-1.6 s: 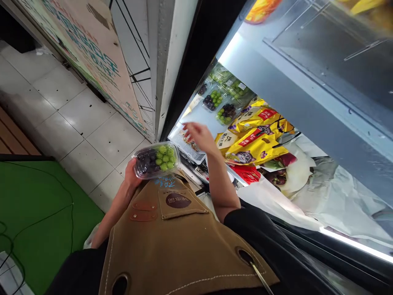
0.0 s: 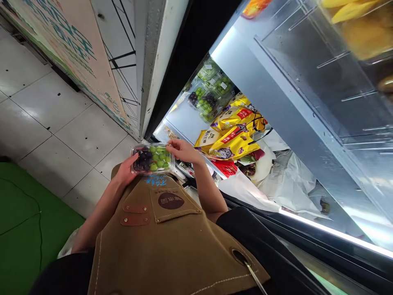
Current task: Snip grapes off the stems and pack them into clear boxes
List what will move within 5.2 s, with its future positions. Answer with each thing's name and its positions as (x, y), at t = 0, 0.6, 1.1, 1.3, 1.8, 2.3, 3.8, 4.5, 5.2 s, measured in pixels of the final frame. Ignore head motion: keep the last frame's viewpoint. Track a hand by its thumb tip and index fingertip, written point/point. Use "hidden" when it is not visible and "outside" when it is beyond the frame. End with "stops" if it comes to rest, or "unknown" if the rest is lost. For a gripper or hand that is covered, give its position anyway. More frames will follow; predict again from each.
clear box of green and dark grapes: (152, 159) (200, 83) (200, 81) (201, 84) stops
clear box of durian with white paper: (179, 98) (179, 98) (179, 98) (178, 101) (176, 107) (183, 121) (251, 164) (311, 21) hidden
left hand: (139, 153)/(146, 150) (148, 149)/(151, 148) (143, 153)/(145, 152) (145, 152)/(148, 151) (145, 152)/(148, 152) (222, 99)/(239, 64) unknown
right hand: (163, 148)/(168, 149) (193, 86)/(192, 89) (177, 84)/(179, 84) unknown

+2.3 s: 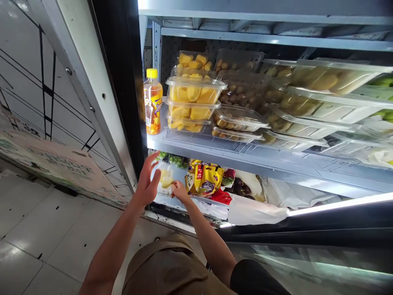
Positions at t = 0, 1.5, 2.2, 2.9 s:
clear box of durian with white paper: (165, 179) (215, 190) (172, 135) (189, 111)
right hand: (171, 186)/(172, 186) (248, 194)/(234, 192) (186, 137)/(189, 141) (215, 109)/(208, 115)

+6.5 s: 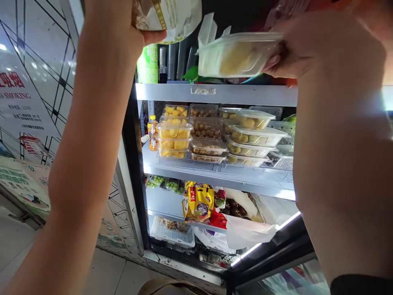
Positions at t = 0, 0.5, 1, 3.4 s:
clear box of durian with white paper: hidden (176, 69) (166, 86) hidden

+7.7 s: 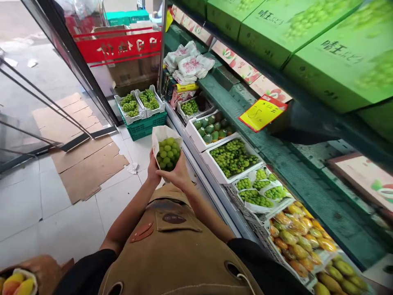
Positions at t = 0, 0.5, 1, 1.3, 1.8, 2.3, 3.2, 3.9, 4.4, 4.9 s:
green grape bunch in white paper wrap: (167, 151) (148, 84) (144, 87) (140, 92) (109, 75) hidden hidden hidden hidden hidden
clear plastic door curtain panel: (28, 115) (28, 115) (28, 115) (28, 115) outside outside hidden hidden hidden hidden
clear plastic door curtain panel: (55, 74) (55, 74) (55, 74) (55, 74) (55, 74) (75, 20) hidden hidden hidden hidden
right hand: (156, 172)/(177, 147) (149, 113)/(154, 112) (143, 105)/(150, 103) (143, 109)/(149, 106) (65, 98)/(68, 101) (51, 46)/(58, 48) (27, 13)/(35, 21) (59, 3)/(62, 7) outside unknown

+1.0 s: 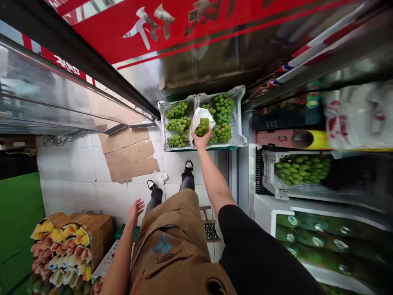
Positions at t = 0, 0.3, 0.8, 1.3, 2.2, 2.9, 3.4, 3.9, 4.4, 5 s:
green grape bunch in white paper wrap: (202, 125) (192, 124) (127, 125) hidden hidden hidden hidden hidden hidden hidden
clear plastic door curtain panel: (61, 102) (61, 102) outside (37, 145) hidden hidden hidden hidden hidden hidden
clear plastic door curtain panel: (101, 97) (101, 97) (101, 97) outside hidden hidden hidden hidden hidden hidden
left hand: (138, 199)/(141, 199) (122, 196)/(122, 202) (51, 106)/(52, 103) (3, 75)/(1, 76) outside outside outside unknown
right hand: (192, 134)/(207, 128) (190, 135)/(205, 129) (80, 136)/(86, 133) (47, 8)/(61, 3) outside outside outside unknown

